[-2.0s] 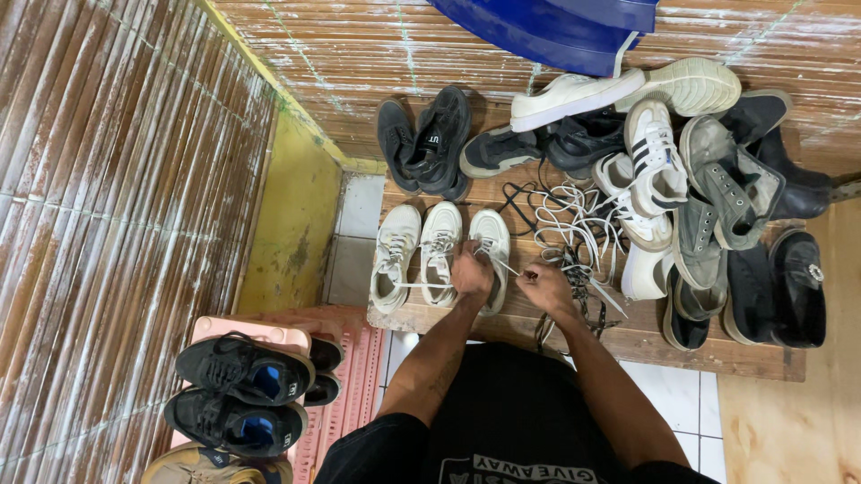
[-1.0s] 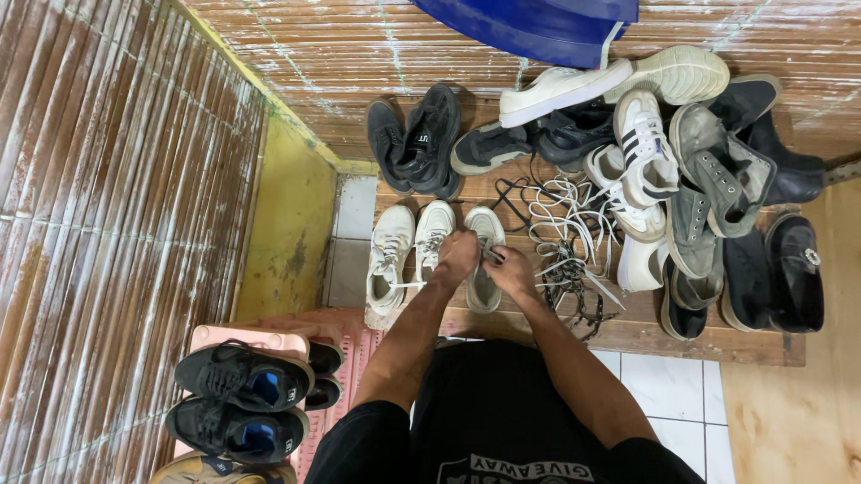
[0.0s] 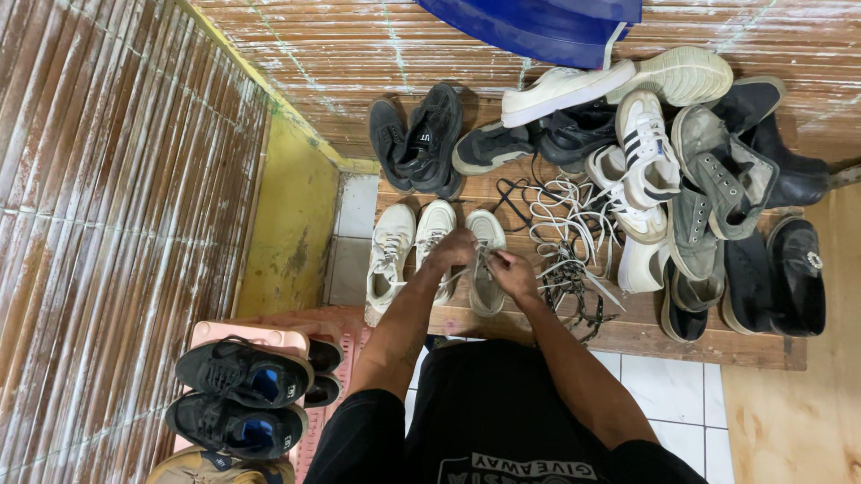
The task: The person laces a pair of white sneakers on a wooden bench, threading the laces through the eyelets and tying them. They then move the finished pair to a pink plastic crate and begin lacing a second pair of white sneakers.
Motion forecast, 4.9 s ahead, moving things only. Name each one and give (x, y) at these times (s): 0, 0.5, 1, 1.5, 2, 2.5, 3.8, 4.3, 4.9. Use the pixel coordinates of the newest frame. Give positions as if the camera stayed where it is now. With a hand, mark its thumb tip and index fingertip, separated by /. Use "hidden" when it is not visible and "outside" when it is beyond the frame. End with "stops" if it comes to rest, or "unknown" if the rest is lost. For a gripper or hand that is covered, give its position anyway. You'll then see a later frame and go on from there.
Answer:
white shoelace: (483, 254) (484, 251) (487, 251) (485, 252) (494, 246) (506, 251) (476, 233) (435, 224) (473, 230)
left hand: (475, 249)/(475, 244) (486, 272)/(470, 249) (484, 273)/(467, 256) (482, 276)/(467, 252) (473, 267)/(472, 246) (485, 261)/(493, 222) (482, 237)/(484, 239) (397, 225)/(397, 215) (470, 246)/(480, 230)
right hand: (491, 260)/(492, 252) (500, 263)/(501, 249) (492, 269)/(510, 248) (501, 271)/(505, 257) (509, 259)/(508, 248) (515, 252)/(518, 254) (521, 184)/(484, 173) (463, 212)/(455, 203) (495, 257)/(505, 247)

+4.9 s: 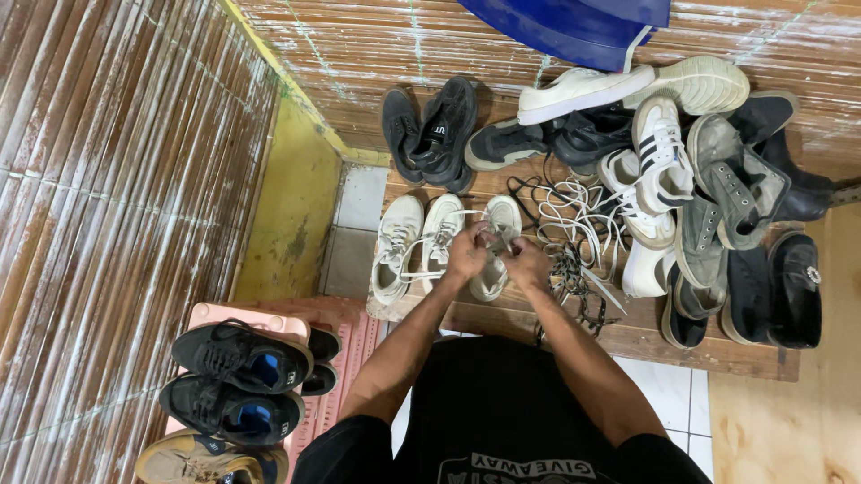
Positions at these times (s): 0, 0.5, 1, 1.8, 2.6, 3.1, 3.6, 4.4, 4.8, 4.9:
white shoelace: (482, 225) (484, 224) (489, 225) (508, 236) (499, 237) (527, 233) (520, 236) (485, 248) stops
left hand: (478, 240)/(489, 225) (498, 244)/(498, 245) (498, 247)/(498, 244) (501, 250)/(495, 234) (491, 251)/(470, 226) (487, 247)/(468, 236) (480, 250)/(475, 236) (480, 259)/(479, 250) (483, 257)/(482, 245) (483, 255)/(484, 242)
right hand: (502, 253)/(512, 244) (513, 245)/(512, 236) (514, 246)/(513, 235) (542, 227)/(540, 225) (515, 248)/(514, 232) (596, 223)/(598, 219) (570, 227)/(571, 219) (499, 240)/(485, 237) (503, 244)/(484, 238) (507, 243)/(485, 229)

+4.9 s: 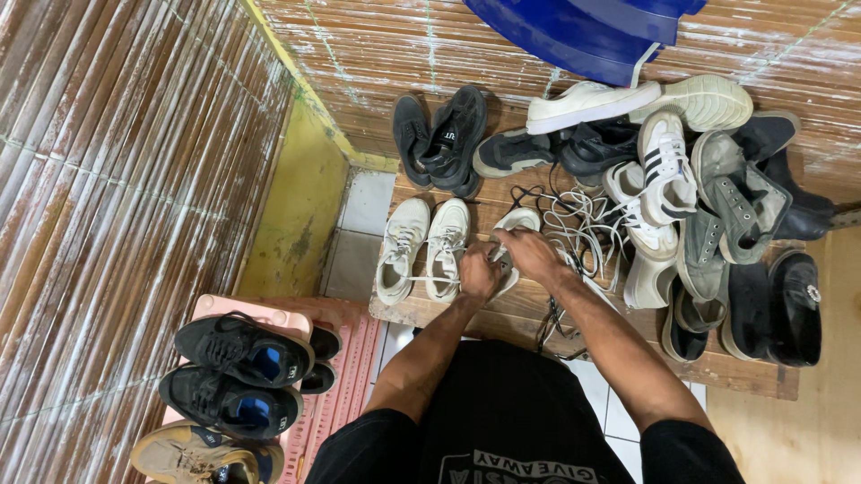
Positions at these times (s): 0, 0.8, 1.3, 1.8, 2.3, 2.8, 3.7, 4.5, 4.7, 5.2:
white shoelace: (496, 251) (496, 249) (547, 250) (614, 264) (504, 247) stops
left hand: (495, 260)/(497, 247) (495, 254)/(497, 248) (490, 252)/(488, 242) (497, 255)/(492, 240) (495, 259)/(498, 238) (493, 256)/(501, 238) (497, 242)/(490, 248) (495, 259)/(495, 248) (496, 259)/(496, 251) (501, 271)/(496, 246)
right hand: (519, 250)/(498, 235) (500, 253)/(505, 249) (661, 230)/(654, 245) (857, 222)/outside (513, 249)/(514, 245) (513, 252)/(512, 244) (513, 253)/(513, 249) (516, 259)/(516, 256) (514, 261)/(514, 258) (510, 273)/(523, 263)

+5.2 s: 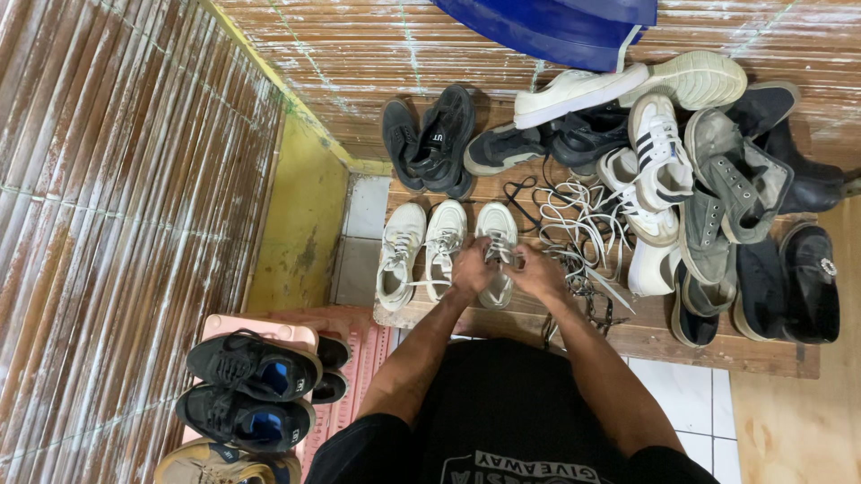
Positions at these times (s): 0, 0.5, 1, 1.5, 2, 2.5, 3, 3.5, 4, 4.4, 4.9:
white shoelace: (498, 246) (500, 242) (512, 213) (468, 208) (401, 242) (487, 239) (481, 244) (484, 243) (497, 243) (542, 245) (610, 247)
left hand: (494, 265)/(488, 240) (491, 264)/(483, 237) (513, 207)/(524, 195) (382, 172)/(390, 165) (247, 181)/(244, 161) (494, 247)/(496, 247) (509, 253)/(500, 252) (509, 252)/(501, 253) (495, 253)/(498, 243) (484, 251)/(488, 231) (490, 252)/(483, 242)
right hand: (504, 266)/(517, 255) (516, 257)/(518, 246) (526, 196)/(518, 169) (523, 226)/(516, 198) (508, 253)/(500, 245) (514, 248)/(509, 248) (513, 248)/(507, 246) (515, 248)/(507, 244) (518, 245)/(517, 240) (689, 220)/(674, 224) (852, 187)/outside

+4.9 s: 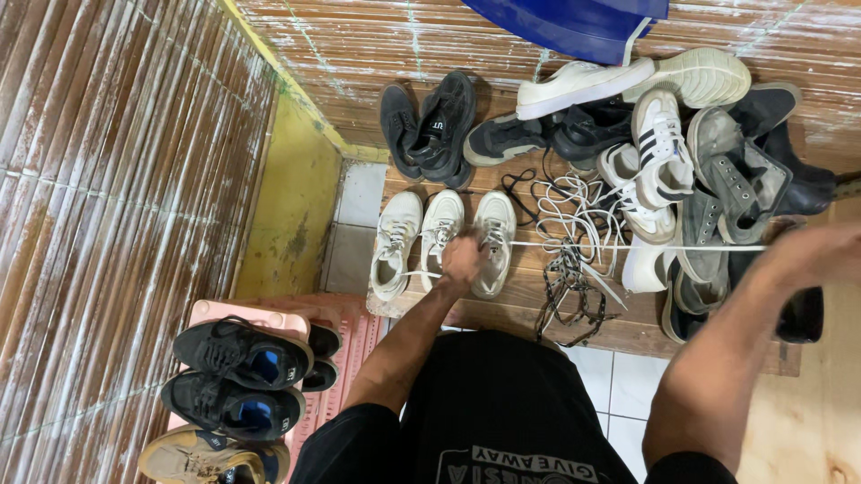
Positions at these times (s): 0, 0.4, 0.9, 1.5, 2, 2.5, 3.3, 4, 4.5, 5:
white shoelace: (612, 247) (493, 228) (482, 239) (481, 242) (483, 245) (489, 242) (524, 247) (594, 244) (507, 239) (493, 234)
left hand: (488, 246)/(482, 236) (481, 241)/(474, 240) (478, 254)/(474, 252) (482, 258)/(480, 251) (481, 252)/(481, 244) (485, 249)/(484, 244) (489, 251)/(491, 244) (482, 243)/(485, 234) stops
right hand: (860, 200)/outside (508, 225)/(502, 219) (490, 233)/(479, 229) (495, 236)/(479, 235) (495, 240)/(481, 231) (490, 252)/(494, 248) (571, 258)/(569, 259) (770, 218)/(762, 225) (526, 243)/(533, 235) (503, 250)/(505, 245)

